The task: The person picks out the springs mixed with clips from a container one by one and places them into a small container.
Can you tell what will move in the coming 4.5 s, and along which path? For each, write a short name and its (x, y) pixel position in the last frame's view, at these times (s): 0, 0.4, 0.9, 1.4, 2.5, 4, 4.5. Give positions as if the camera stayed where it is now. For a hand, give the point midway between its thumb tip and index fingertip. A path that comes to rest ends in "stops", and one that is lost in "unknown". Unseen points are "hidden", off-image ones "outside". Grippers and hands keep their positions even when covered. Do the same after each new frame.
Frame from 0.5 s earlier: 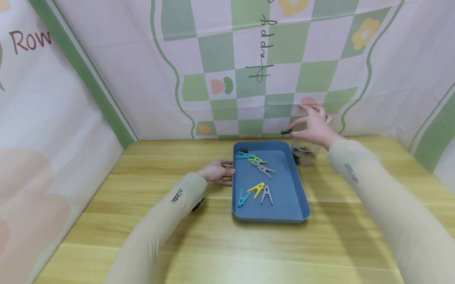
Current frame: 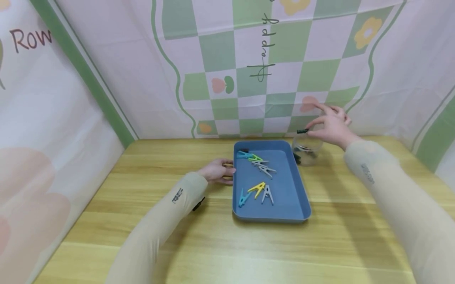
right hand: (317, 132) (323, 135) (323, 137) (320, 137) (297, 131) (256, 145) (255, 149)

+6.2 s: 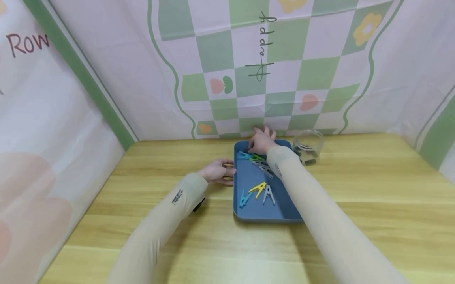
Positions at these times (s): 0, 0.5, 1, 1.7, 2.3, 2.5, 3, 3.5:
small black spring: (248, 151) (244, 150) (244, 143) (273, 126) (296, 129) (304, 133) (308, 137) hidden
right hand: (259, 152) (258, 150) (259, 143) (288, 128) (311, 131) (319, 134) (324, 139) (319, 130)

